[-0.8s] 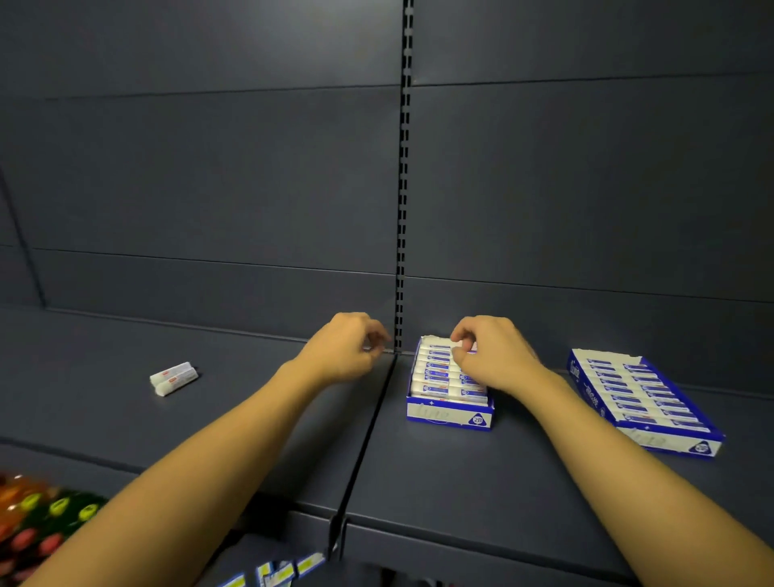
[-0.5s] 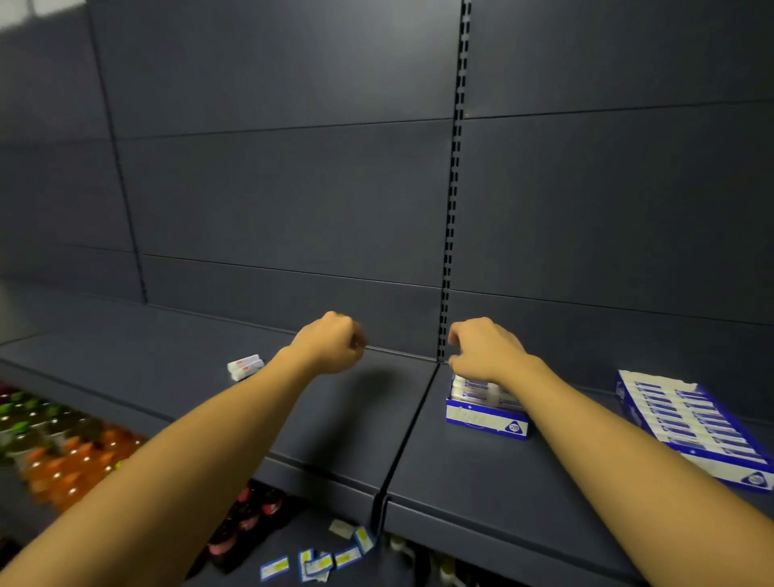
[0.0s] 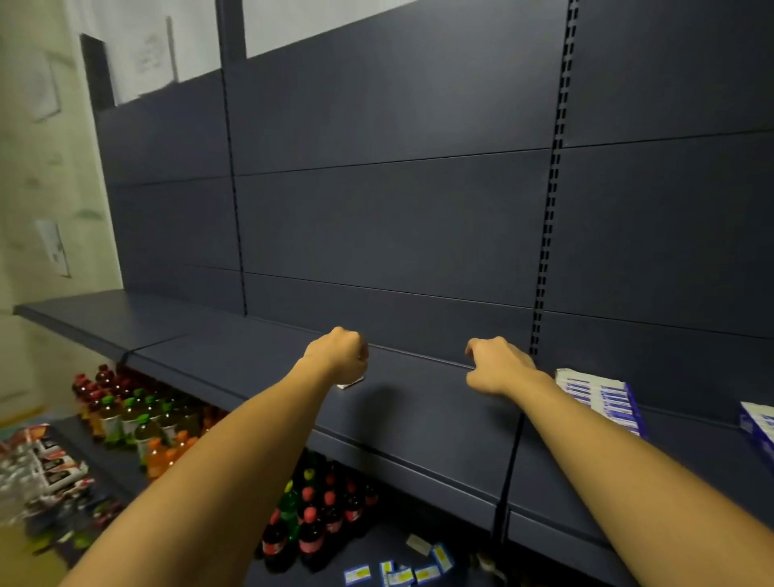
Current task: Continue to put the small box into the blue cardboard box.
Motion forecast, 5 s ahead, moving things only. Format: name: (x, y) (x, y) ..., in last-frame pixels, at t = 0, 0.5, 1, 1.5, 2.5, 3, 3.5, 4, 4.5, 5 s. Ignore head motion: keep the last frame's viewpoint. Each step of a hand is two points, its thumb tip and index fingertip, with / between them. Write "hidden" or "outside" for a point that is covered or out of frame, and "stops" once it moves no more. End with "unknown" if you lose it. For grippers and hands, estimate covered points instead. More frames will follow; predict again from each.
small white and blue box: (343, 372) (343, 372) (343, 372) (343, 371) (308, 348) (319, 342) (373, 350) (414, 370) (464, 389) (529, 389)
small white and blue box: (352, 384) (352, 384) (352, 384) (352, 384) (346, 381) (355, 355) (417, 362) (479, 395) (546, 421) (614, 420)
left hand: (357, 360)/(361, 359) (296, 368)/(311, 364) (320, 362)/(324, 363) (344, 374)/(327, 375) (302, 350)/(307, 344) (313, 347)/(316, 338) (365, 352)/(370, 346) (404, 370)/(408, 364) (451, 391)/(455, 383) (523, 398)/(523, 385)
right hand: (482, 373)/(473, 359) (407, 380)/(405, 367) (386, 365)/(373, 361) (378, 365)/(367, 363) (335, 384)/(343, 378) (353, 363)/(357, 352) (407, 369)/(414, 360) (478, 402)/(477, 396) (535, 426)/(549, 413) (598, 424)/(615, 409)

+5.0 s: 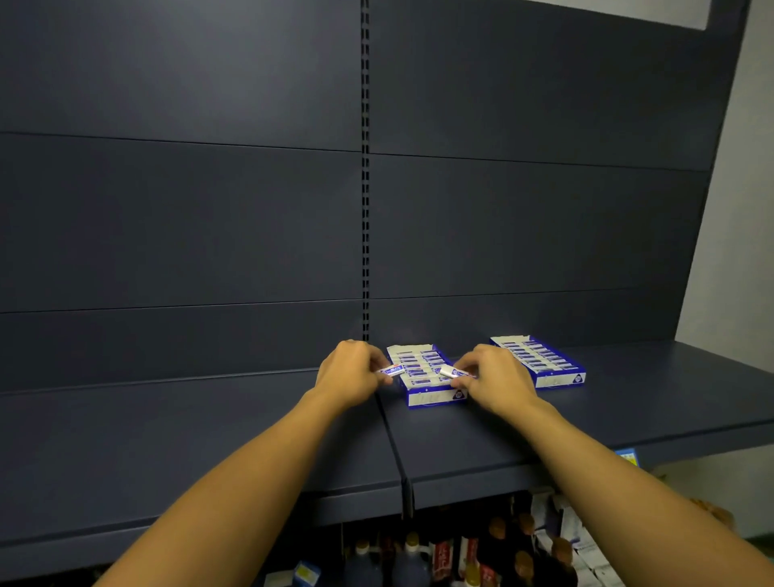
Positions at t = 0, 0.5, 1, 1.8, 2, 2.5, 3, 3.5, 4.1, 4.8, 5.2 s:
small white and blue box: (391, 370) (405, 352) (414, 362) (424, 383) stops
small white and blue box: (455, 373) (447, 351) (445, 367) (444, 368) (444, 370) (446, 373) (446, 375) (446, 379) stops
left hand: (390, 379)/(386, 368) (408, 355)/(404, 348) (416, 368)/(412, 358) (421, 385)/(420, 376) (421, 384)/(420, 377) (421, 382)/(420, 379) (420, 384)/(418, 381) (420, 383)/(415, 379) (420, 381)/(418, 379) (414, 375)/(418, 372) (371, 347)/(375, 350)
right hand: (449, 380)/(454, 365) (440, 359)/(441, 348) (442, 373)/(440, 362) (442, 374)/(441, 363) (443, 375)/(440, 364) (444, 377)/(444, 368) (444, 377)/(443, 368) (443, 380)/(443, 372) (443, 382)/(440, 376) (441, 371)/(441, 369) (484, 333)/(480, 333)

